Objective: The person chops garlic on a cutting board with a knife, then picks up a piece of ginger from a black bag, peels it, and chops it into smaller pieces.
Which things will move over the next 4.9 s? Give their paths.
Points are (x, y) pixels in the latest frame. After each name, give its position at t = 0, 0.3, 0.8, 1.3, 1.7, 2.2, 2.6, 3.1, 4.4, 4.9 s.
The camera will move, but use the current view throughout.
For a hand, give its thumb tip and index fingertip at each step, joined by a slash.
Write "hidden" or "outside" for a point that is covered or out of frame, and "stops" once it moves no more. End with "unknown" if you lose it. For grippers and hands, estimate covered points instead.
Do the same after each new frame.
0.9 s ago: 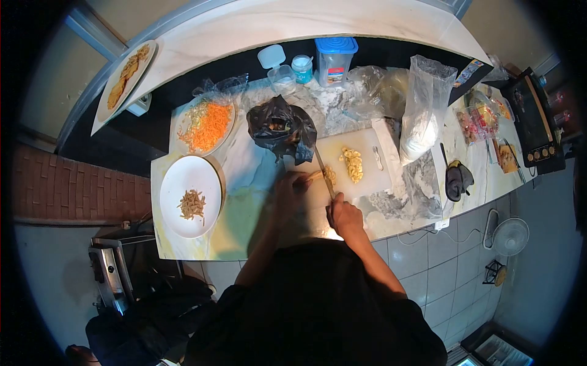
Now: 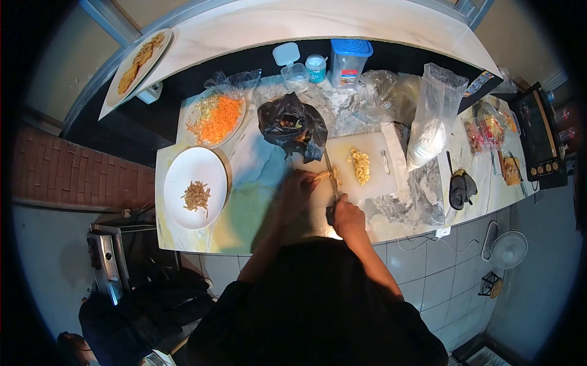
right hand: (336, 207)/(344, 203) (337, 203)/(344, 200) (343, 200)/(349, 195) (336, 206)/(343, 200) (340, 200)/(348, 197) (338, 199)/(348, 197) (336, 204)/(343, 201) (341, 198)/(351, 194) (342, 196)/(352, 194) (339, 201)/(348, 195)

